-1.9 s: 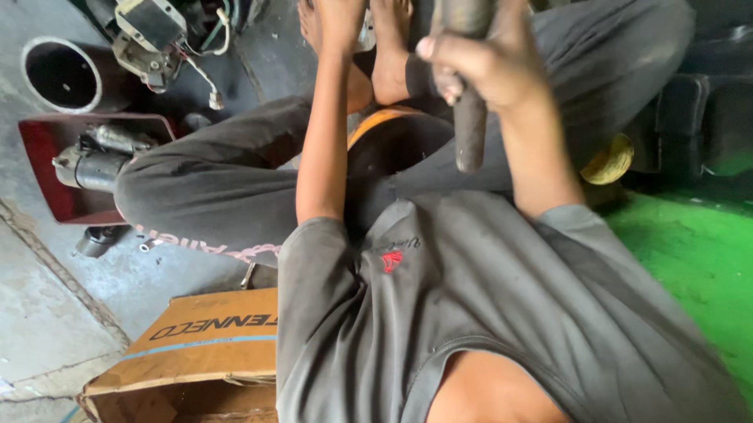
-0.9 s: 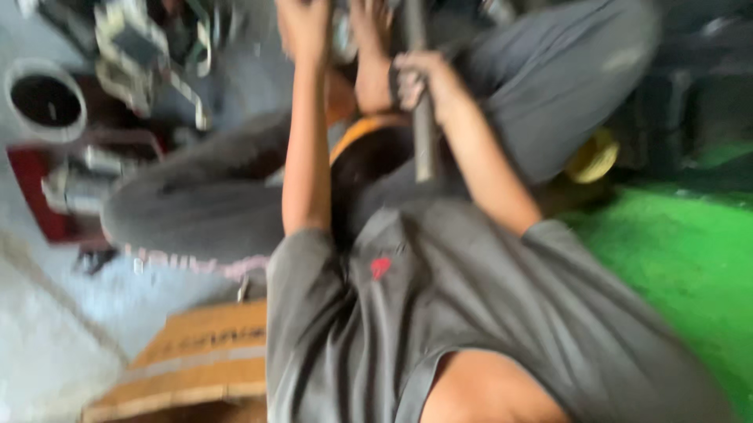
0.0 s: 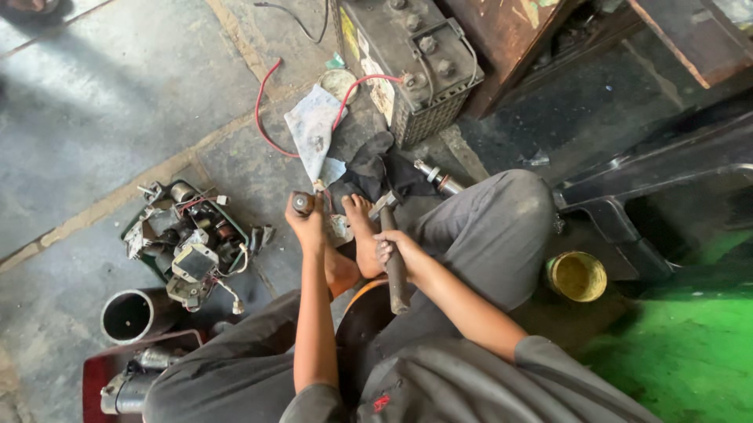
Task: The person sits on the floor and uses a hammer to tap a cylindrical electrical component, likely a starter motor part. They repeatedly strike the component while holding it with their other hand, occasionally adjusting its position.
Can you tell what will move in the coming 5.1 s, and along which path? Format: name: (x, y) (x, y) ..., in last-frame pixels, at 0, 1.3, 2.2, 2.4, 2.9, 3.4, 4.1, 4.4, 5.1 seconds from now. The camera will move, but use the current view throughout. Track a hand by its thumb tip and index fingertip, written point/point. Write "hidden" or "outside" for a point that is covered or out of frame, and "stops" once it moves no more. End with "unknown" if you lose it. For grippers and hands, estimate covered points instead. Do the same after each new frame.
hammer with dark handle: (392, 249) (389, 246) (387, 245) (386, 246) (386, 248) (387, 249) (386, 250) (387, 249) (385, 235)
right hand: (376, 234)/(389, 242) (373, 233)/(384, 239) (372, 234)/(382, 240) (369, 235)/(380, 240) (368, 236)/(380, 242) (368, 239)/(378, 243) (367, 239)/(375, 244) (364, 238)/(373, 243) (380, 250)/(384, 248)

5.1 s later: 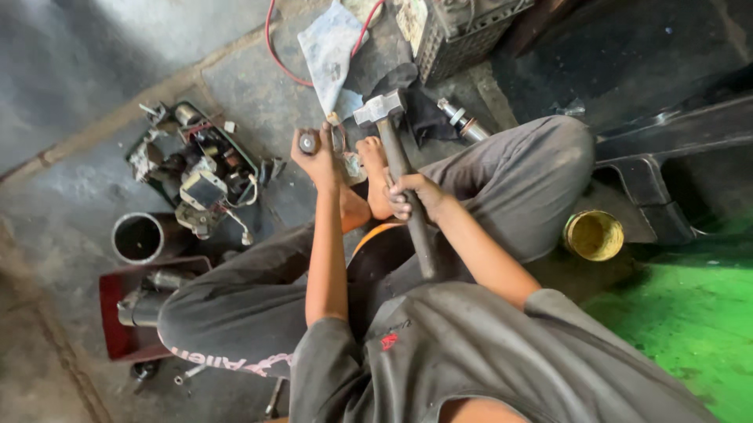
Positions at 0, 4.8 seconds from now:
hammer with dark handle: (401, 174) (425, 204)

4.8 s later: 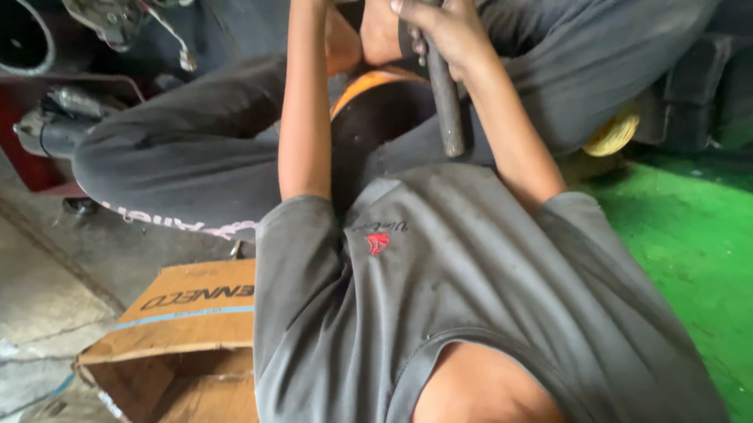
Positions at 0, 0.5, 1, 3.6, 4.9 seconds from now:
hammer with dark handle: (435, 47) outside outside outside outside

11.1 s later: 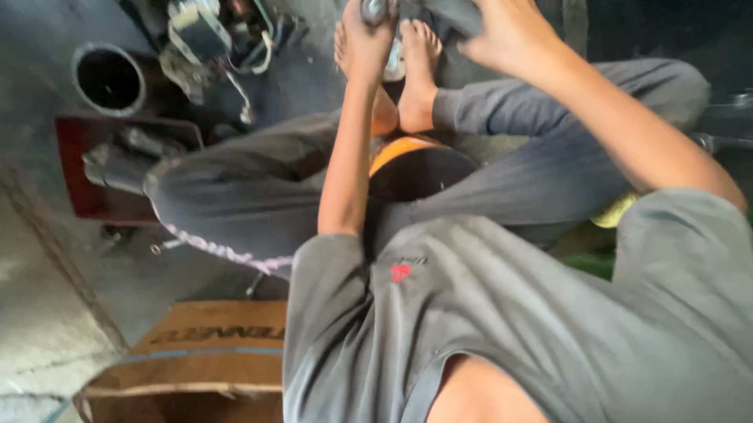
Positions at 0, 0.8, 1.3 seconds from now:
hammer with dark handle: hidden (485, 69) (527, 60)
cylindrical starter motor armature: (376, 12) outside outside
left hand: (395, 0)/outside outside outside

